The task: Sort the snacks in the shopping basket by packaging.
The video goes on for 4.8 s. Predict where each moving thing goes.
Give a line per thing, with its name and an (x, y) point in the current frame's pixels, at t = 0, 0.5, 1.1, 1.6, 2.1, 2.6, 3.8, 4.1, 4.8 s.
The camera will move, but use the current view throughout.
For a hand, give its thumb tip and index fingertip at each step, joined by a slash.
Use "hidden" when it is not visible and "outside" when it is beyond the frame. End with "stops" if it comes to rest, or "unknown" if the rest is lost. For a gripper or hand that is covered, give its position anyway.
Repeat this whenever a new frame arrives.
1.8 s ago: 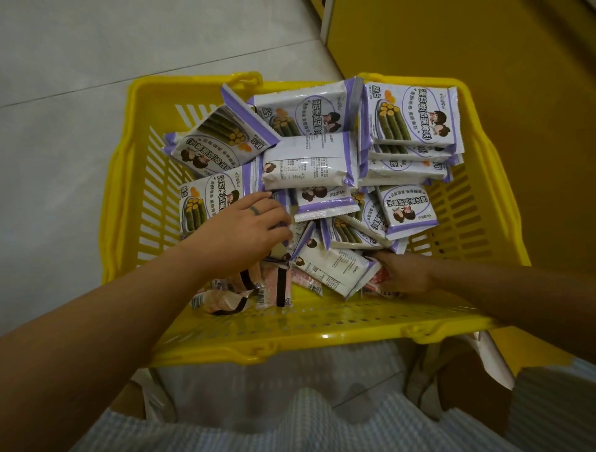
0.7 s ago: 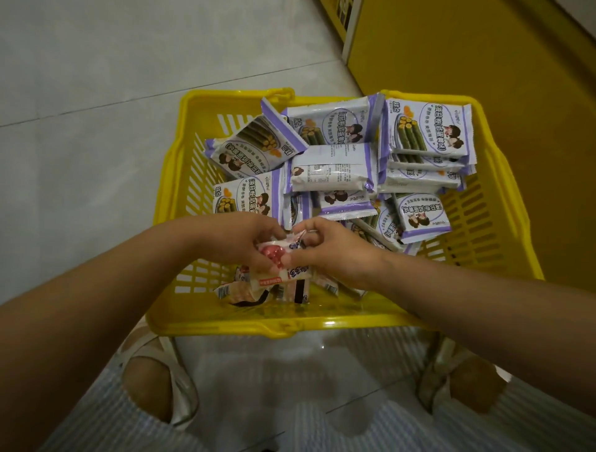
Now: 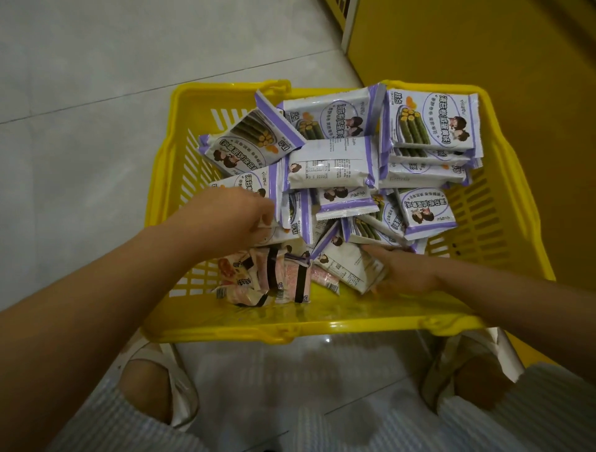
white and purple seaweed roll packet: (349, 263) (339, 268) (282, 281) (266, 235) (261, 172) (265, 176) stops
white and purple seaweed roll packet: (384, 222) (384, 222) (384, 222) (385, 224) (386, 226) (387, 228) (385, 215) (387, 212) (391, 243)
white and purple seaweed roll packet: (361, 232) (361, 232) (361, 232) (361, 232) (361, 232) (361, 232) (361, 232) (373, 235) (382, 273)
left hand: (269, 227)/(268, 221) (262, 227)/(278, 198) (265, 210)/(275, 206) (268, 234)/(269, 224) (262, 188)/(253, 140) (260, 212)/(266, 161) stops
right hand: (368, 290)/(356, 239) (356, 283)/(353, 262) (295, 277)/(271, 255) (277, 221)/(276, 203) (348, 212)/(339, 209) (392, 258)/(388, 202) (393, 238)/(392, 195) (411, 229)/(395, 198) (415, 254)/(404, 232)

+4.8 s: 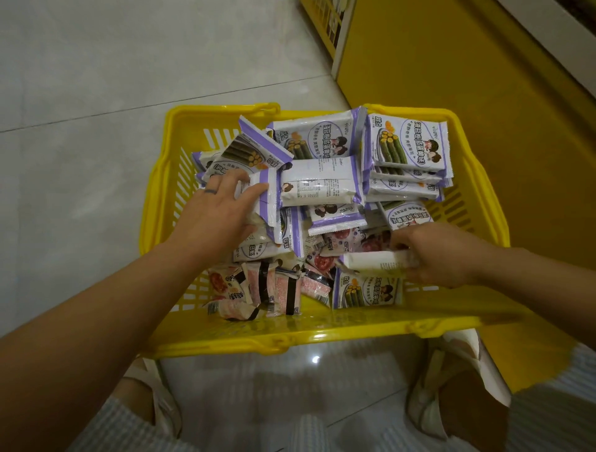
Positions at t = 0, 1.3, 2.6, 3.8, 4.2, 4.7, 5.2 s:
white and purple seaweed roll packet: (377, 261) hidden (368, 301) stops
white and purple seaweed roll packet: (369, 290) (354, 289) (349, 270) stops
bunch of pink jelly packets: (324, 263) (324, 263) (326, 263) (327, 264) (333, 276) (212, 288) (215, 280)
left hand: (252, 228)/(260, 180) (253, 228)/(261, 181) (252, 227)/(260, 182) (251, 230)/(260, 184) (255, 226)/(265, 180) (244, 213)/(256, 195) (253, 246)/(264, 235)
right hand: (400, 272)/(389, 250) (370, 297)/(349, 266) (335, 258)/(340, 259) (331, 256)/(344, 240) (339, 269)/(341, 254) (216, 283)/(217, 237) (279, 287)/(251, 271)

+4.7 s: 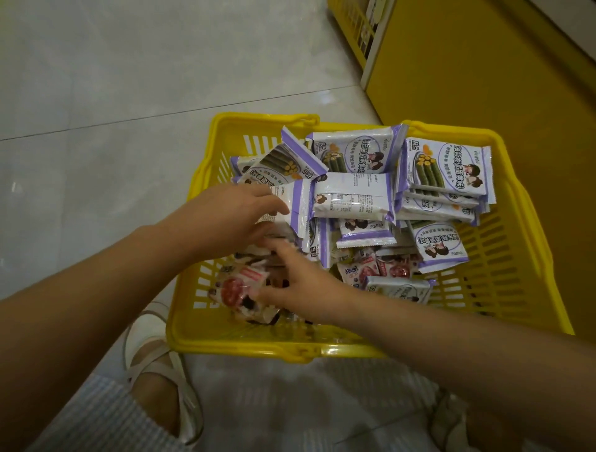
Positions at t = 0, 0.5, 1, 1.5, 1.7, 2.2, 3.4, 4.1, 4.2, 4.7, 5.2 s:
white and purple seaweed roll packet: (399, 290) (399, 290) (391, 303) (408, 300) (416, 299) (418, 294) (416, 297) (412, 298) (412, 300) (405, 307) (402, 307)
bunch of pink jelly packets: (372, 269) (372, 269) (372, 269) (408, 268) (410, 267) (414, 268) (428, 276) (413, 267) (417, 268) (317, 280) (260, 292)
left hand: (279, 219)/(290, 202) (284, 252)/(294, 241) (340, 275)/(351, 263) (377, 276)/(376, 261) (372, 274)/(370, 264) (402, 289)/(380, 261) (402, 285)/(394, 283) (378, 281)/(398, 274) (376, 280)/(398, 272) (307, 271)/(324, 257) (263, 276)/(285, 243)
right hand: (250, 287)/(251, 242) (307, 294)/(280, 276) (389, 322)/(372, 277) (413, 323)/(394, 294) (415, 325)/(398, 296) (415, 313)/(404, 287) (421, 319)/(408, 300) (425, 320)/(404, 298) (425, 321)/(408, 302) (418, 322)/(412, 306) (415, 320)/(406, 300)

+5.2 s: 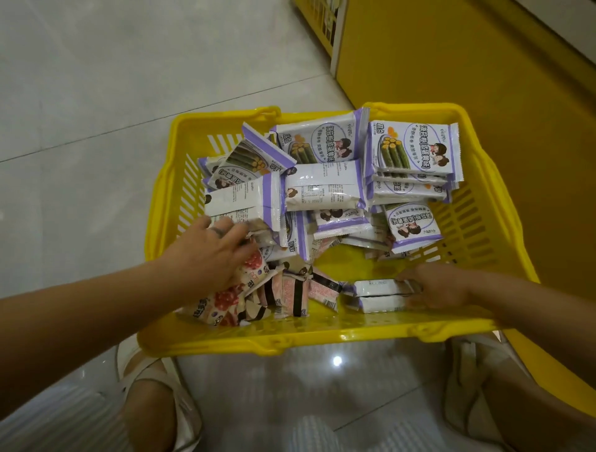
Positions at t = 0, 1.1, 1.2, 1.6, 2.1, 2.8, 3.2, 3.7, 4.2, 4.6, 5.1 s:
white and purple seaweed roll packet: (382, 304) (391, 303) (391, 303) (391, 303) (391, 303) (391, 303) (392, 304) (392, 305) (395, 300) stops
white and purple seaweed roll packet: (378, 288) (383, 275) (383, 275) (383, 275) (383, 275) (382, 263) (384, 272) (382, 275) (390, 270) stops
bunch of pink jelly packets: (233, 289) (261, 245) stops
white and purple seaweed roll packet: (412, 226) (401, 216) (400, 215) (408, 226) (392, 260) (386, 284) (386, 290) (386, 290) (393, 284) stops
stack of white and purple seaweed roll packets: (413, 150) (413, 150) (413, 150) (413, 150) (413, 150) (413, 150) (413, 150) (413, 150) (413, 150) (411, 168) (422, 175)
left hand: (242, 273)/(261, 239) (333, 249)/(342, 242) (336, 255)/(346, 248) (343, 259)/(355, 241) (340, 252)/(345, 227) (367, 292)/(359, 252) (363, 300)/(366, 265) (373, 301)/(373, 261) (377, 216)/(393, 200) (319, 214)/(336, 160) (301, 206)/(318, 155)
right hand: (399, 300)/(391, 282) (413, 240)/(390, 223) (418, 235)/(400, 224) (433, 211)/(420, 213) (410, 241)/(408, 246) (419, 282)/(392, 244) (419, 290)/(396, 262) (419, 300)/(388, 261) (410, 180)/(412, 133) (401, 182)/(398, 137) (422, 203)/(430, 171)

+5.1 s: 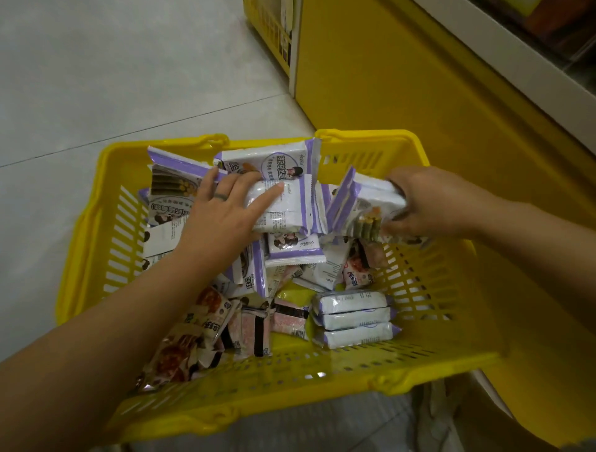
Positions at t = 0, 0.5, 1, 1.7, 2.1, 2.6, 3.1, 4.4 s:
stack of white and purple seaweed roll packets: (374, 209) (368, 324) (373, 331) (376, 331) (374, 331) (372, 330) (372, 330) (375, 334)
pair of pink jelly packets: (358, 270) (358, 270) (358, 270) (355, 270) (350, 265) (348, 262) (349, 261) (339, 274)
left hand: (256, 237)/(271, 183) (289, 248)/(294, 211) (356, 345)/(359, 294) (340, 299)/(354, 305) (339, 308)/(352, 304) (338, 308)/(352, 304) (339, 308)/(352, 304) (340, 278)/(319, 254)
right hand: (379, 231)/(386, 198) (397, 342)/(358, 294) (381, 337)/(354, 296) (359, 259)/(350, 235) (344, 283)/(359, 235) (339, 283)/(356, 232) (339, 284)/(353, 239) (327, 309)/(322, 268)

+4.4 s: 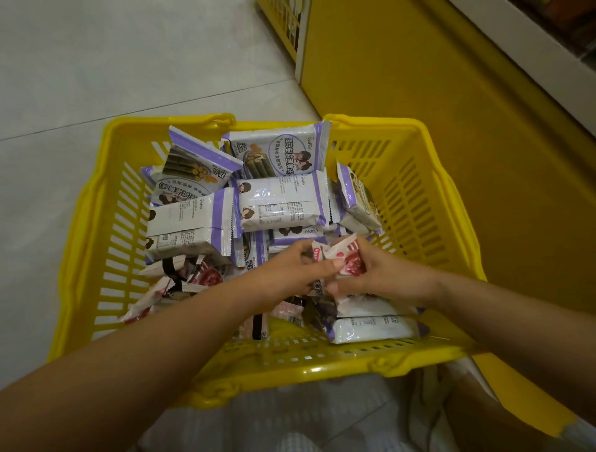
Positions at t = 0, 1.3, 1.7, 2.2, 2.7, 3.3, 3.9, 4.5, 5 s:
pair of pink jelly packets: (341, 259) (160, 206) (160, 206) (160, 206) (160, 206) (160, 206) (160, 206) (160, 206) (157, 177)
pink packets with black stripe: hidden (346, 268) (348, 263) (346, 257) (348, 256) (364, 262) (341, 260) (248, 216) (169, 221)
left hand: (342, 263)/(321, 240) (291, 255)/(312, 239) (353, 302)/(364, 290) (347, 301)/(361, 286) (348, 306)/(361, 288) (341, 287)/(351, 291) (347, 273)/(326, 213) (274, 240)/(278, 208) (182, 238)/(168, 167)
right hand: (328, 293)/(324, 253) (343, 295)/(351, 295) (348, 271)/(349, 245) (342, 277)/(344, 240) (347, 265)/(348, 246) (385, 265)/(369, 252) (353, 261)/(341, 239) (252, 208)/(241, 179) (228, 211)/(220, 176)

